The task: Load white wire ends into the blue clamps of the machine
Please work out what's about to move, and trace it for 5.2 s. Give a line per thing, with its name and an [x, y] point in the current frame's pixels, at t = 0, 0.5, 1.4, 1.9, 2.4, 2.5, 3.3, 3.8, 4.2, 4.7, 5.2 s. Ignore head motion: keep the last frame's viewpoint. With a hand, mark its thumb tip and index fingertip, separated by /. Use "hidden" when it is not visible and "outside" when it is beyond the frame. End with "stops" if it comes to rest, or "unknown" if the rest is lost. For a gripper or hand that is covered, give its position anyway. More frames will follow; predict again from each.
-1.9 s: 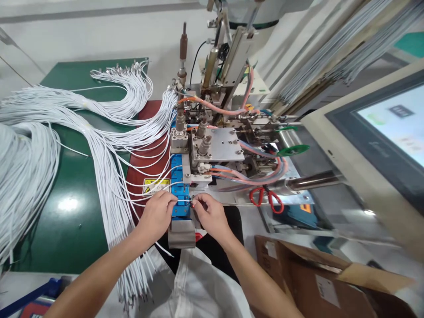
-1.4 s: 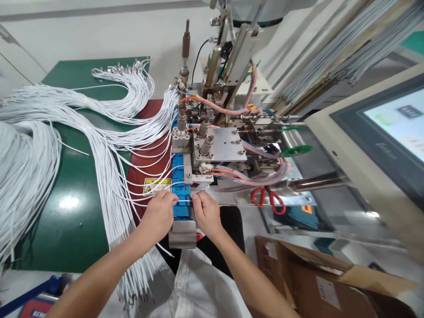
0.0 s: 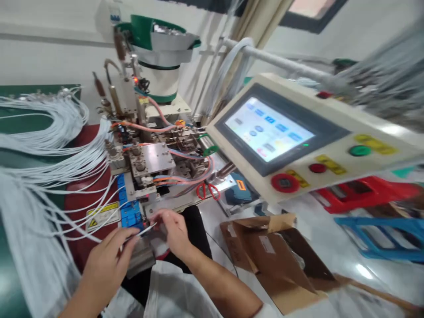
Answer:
white wire: [93, 238] [84, 244] [83, 244] [73, 252] [79, 246] [78, 246] [72, 253] [71, 254] [92, 231] stops
white wire: hidden hidden hidden hidden hidden hidden hidden hidden hidden [128, 273] [79, 274]
left hand: [134, 241]/[136, 235] [139, 234]/[144, 232] [135, 235]/[140, 233] [134, 239]/[139, 240] [135, 236]/[138, 224] [136, 236]/[138, 228] [124, 226]/[130, 228] [125, 226]/[130, 227] [116, 259]/[122, 256] [120, 270]/[119, 281] [139, 237]/[145, 224]
right hand: [164, 211]/[150, 222] [149, 222]/[145, 225] [141, 230]/[141, 234] [140, 231]/[141, 238] [142, 227]/[141, 231] [142, 227]/[142, 234] [147, 217]/[147, 223] [144, 213]/[149, 225] [159, 205]/[157, 215] [159, 210]/[157, 222] [149, 226]/[147, 230]

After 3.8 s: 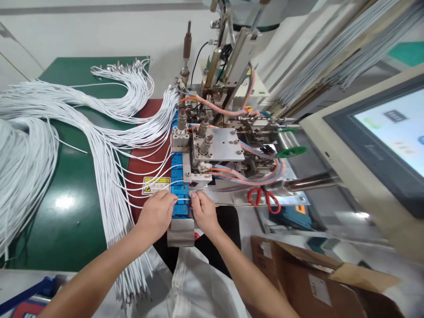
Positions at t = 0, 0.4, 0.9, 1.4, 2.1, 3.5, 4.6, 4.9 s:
white wire: [137, 206] [154, 194] stops
white wire: hidden hidden [175, 241] [142, 224] [153, 200] [149, 203] [138, 205] [138, 206]
left hand: [174, 199]/[178, 201] [164, 224]/[168, 223] [169, 236]/[166, 244] [192, 216]/[197, 205] [192, 210]/[196, 211] [187, 210]/[188, 199] [171, 200]/[178, 202] [171, 200]/[178, 201]
right hand: [193, 194]/[195, 207] [213, 192]/[206, 201] [214, 197]/[206, 208] [204, 209]/[199, 213] [201, 208]/[198, 211] [198, 208]/[195, 214] [194, 195]/[191, 198] [196, 197]/[193, 199]

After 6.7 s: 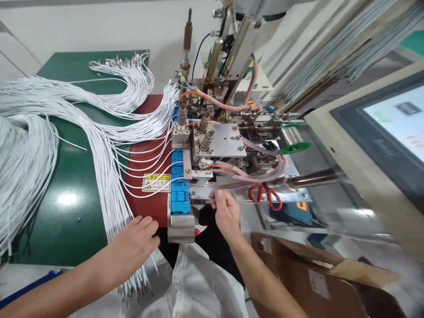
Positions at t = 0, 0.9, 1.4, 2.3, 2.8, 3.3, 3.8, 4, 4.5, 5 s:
white wire: hidden [145, 199] [145, 207] [147, 203] [147, 203] [139, 214] [144, 204] [142, 206] [135, 207] [135, 206]
left hand: [152, 239]/[154, 249] [185, 209]/[189, 198] [189, 206]/[191, 205] [186, 205]/[186, 206] [186, 207]/[186, 207] [184, 214]/[188, 218] [187, 207]/[187, 198] [185, 206]/[185, 198] [173, 197]/[178, 198] [173, 196]/[178, 199]
right hand: [217, 191]/[210, 201] [212, 205]/[206, 208] [200, 206]/[196, 207] [195, 203]/[193, 209] [196, 203]/[194, 208] [194, 210]/[193, 217] [194, 202]/[192, 205] [195, 203]/[192, 208] [195, 197]/[193, 201] [193, 190]/[194, 202]

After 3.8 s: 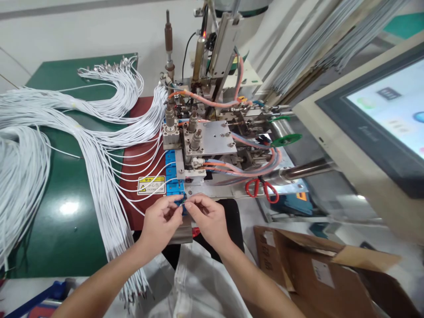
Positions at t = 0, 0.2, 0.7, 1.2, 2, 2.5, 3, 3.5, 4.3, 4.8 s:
white wire: [137, 208] [135, 211] [129, 212] [129, 211] [150, 196] stops
white wire: hidden hidden hidden hidden [125, 218] [135, 208] [143, 215] [139, 225] stops
left hand: [181, 209]/[181, 199] [180, 207]/[180, 200] [168, 199]/[174, 200] [168, 198]/[173, 200] [144, 250]/[141, 260] [171, 221]/[176, 225] [183, 218]/[195, 206] [186, 212]/[188, 218] [183, 210]/[184, 216] [182, 209]/[185, 214]
right hand: [188, 203]/[186, 206] [189, 203]/[187, 209] [190, 198]/[188, 201] [188, 191]/[190, 202] [215, 191]/[208, 205] [213, 204]/[201, 214] [208, 203]/[201, 202] [193, 210]/[190, 213] [190, 205]/[187, 210] [189, 207]/[186, 208]

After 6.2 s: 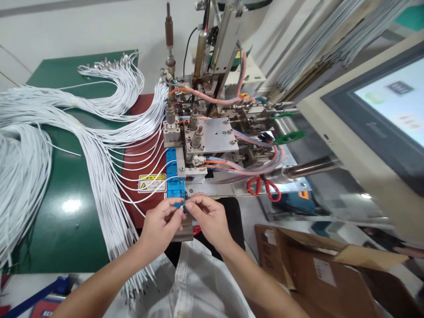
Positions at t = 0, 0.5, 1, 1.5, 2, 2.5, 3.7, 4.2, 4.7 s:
white wire: [138, 209] [129, 211] [127, 209] [128, 210] [149, 194] stops
white wire: hidden hidden hidden hidden hidden [169, 244] [139, 212] [141, 209] [137, 210]
left hand: [181, 210]/[182, 203] [171, 203]/[176, 203] [167, 197]/[175, 197] [166, 198]/[173, 198] [160, 208]/[170, 198] [155, 236]/[157, 245] [183, 206]/[187, 206] [181, 206]/[183, 205] [180, 206]/[182, 207]
right hand: [188, 203]/[187, 208] [193, 196]/[191, 200] [192, 195]/[190, 200] [189, 189]/[191, 200] [206, 184]/[201, 194] [211, 189]/[204, 202] [193, 204]/[190, 207] [191, 205]/[188, 209] [190, 201]/[189, 210]

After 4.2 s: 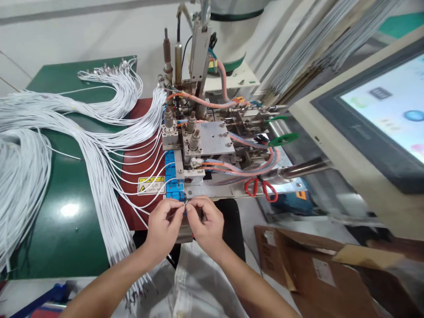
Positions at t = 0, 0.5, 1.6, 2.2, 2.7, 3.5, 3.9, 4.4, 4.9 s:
white wire: [140, 211] [137, 213] [131, 211] [133, 210] [133, 209] [149, 194] stops
left hand: [180, 207]/[182, 207] [179, 208]/[181, 209] [168, 202]/[175, 203] [167, 199]/[173, 200] [166, 204]/[174, 199] [178, 209]/[179, 205] [182, 206]/[187, 202] [181, 208]/[185, 208] [179, 211]/[186, 212]
right hand: [189, 206]/[187, 211] [189, 203]/[188, 212] [190, 197]/[189, 202] [190, 193]/[190, 199] [192, 188]/[191, 200] [198, 206]/[194, 207] [195, 203]/[191, 205] [190, 203]/[188, 207] [189, 206]/[189, 211]

